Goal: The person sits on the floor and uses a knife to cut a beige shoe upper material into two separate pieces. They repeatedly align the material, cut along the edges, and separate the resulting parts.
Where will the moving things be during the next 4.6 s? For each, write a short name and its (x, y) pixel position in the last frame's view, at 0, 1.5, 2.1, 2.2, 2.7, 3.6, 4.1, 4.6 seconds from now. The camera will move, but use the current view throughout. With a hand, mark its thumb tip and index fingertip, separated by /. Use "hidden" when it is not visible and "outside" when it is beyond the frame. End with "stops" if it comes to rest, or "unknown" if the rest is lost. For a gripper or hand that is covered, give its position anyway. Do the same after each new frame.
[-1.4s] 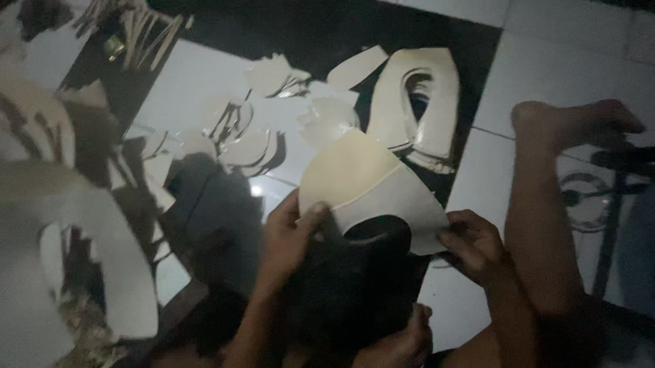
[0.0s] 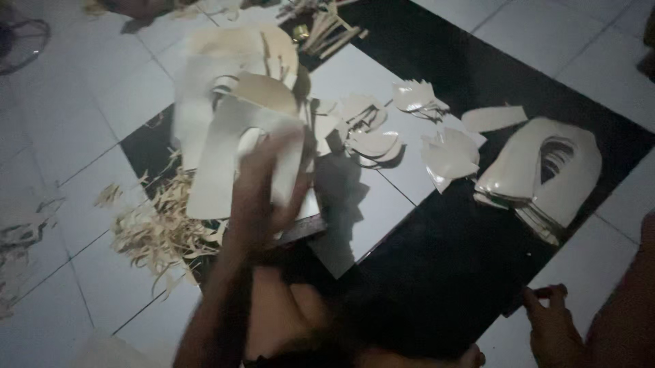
beige U-shaped shoe upper: (249, 138) (417, 229) (420, 228) (418, 228) (413, 229) (420, 232) (425, 233) (425, 230)
small dark metal hammer: (532, 296) (559, 282) (559, 282) (559, 282) (559, 282) (553, 277) (507, 264) (505, 260)
left hand: (301, 168)/(282, 132) (420, 275)/(431, 257) (399, 255)/(400, 241) (411, 261)/(413, 250) (446, 271)/(456, 260) (454, 265)/(465, 255) (465, 269)/(473, 257) (456, 266)/(463, 258)
right hand: (540, 320)/(529, 294) (457, 289)/(462, 285) (472, 270)/(469, 267) (470, 269)/(468, 265) (476, 275)/(465, 263) (552, 299)/(558, 290) (497, 285)/(503, 283) (498, 277)/(504, 299)

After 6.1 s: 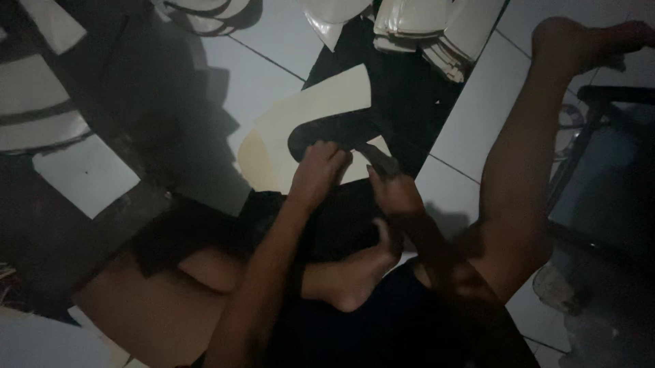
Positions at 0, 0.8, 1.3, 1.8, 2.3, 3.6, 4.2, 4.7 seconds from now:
beige U-shaped shoe upper: (309, 133) (310, 133) (310, 133) (313, 134) (315, 132) (334, 129) stops
small dark metal hammer: (381, 162) (374, 166) (370, 171) (370, 167) (361, 176) (384, 167) stops
left hand: (343, 166)/(345, 160) (333, 170)/(339, 162) (331, 174)/(327, 167) (327, 173)/(330, 166) (331, 171)/(327, 160) (348, 172)/(346, 159) (344, 174)/(347, 164) (343, 173)/(343, 166)
right hand: (372, 171)/(375, 168) (370, 174)/(371, 164) (365, 180)/(372, 174) (362, 177)/(365, 168) (354, 181)/(359, 168) (376, 172)/(377, 160) (372, 175)/(376, 165) (375, 173)/(376, 157)

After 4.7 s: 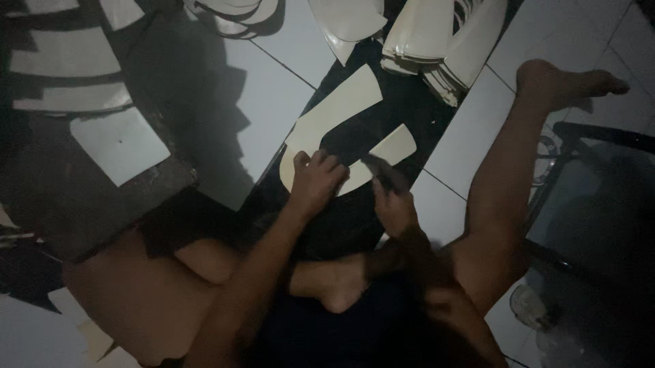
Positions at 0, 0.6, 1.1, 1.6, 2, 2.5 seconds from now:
small dark metal hammer: (386, 175) (374, 179) (372, 179) (369, 181) stops
right hand: (375, 178)/(376, 164) (366, 184)/(367, 177) (365, 184)/(365, 167) (361, 188)/(367, 184) (361, 188)/(368, 182) (358, 188)/(361, 185)

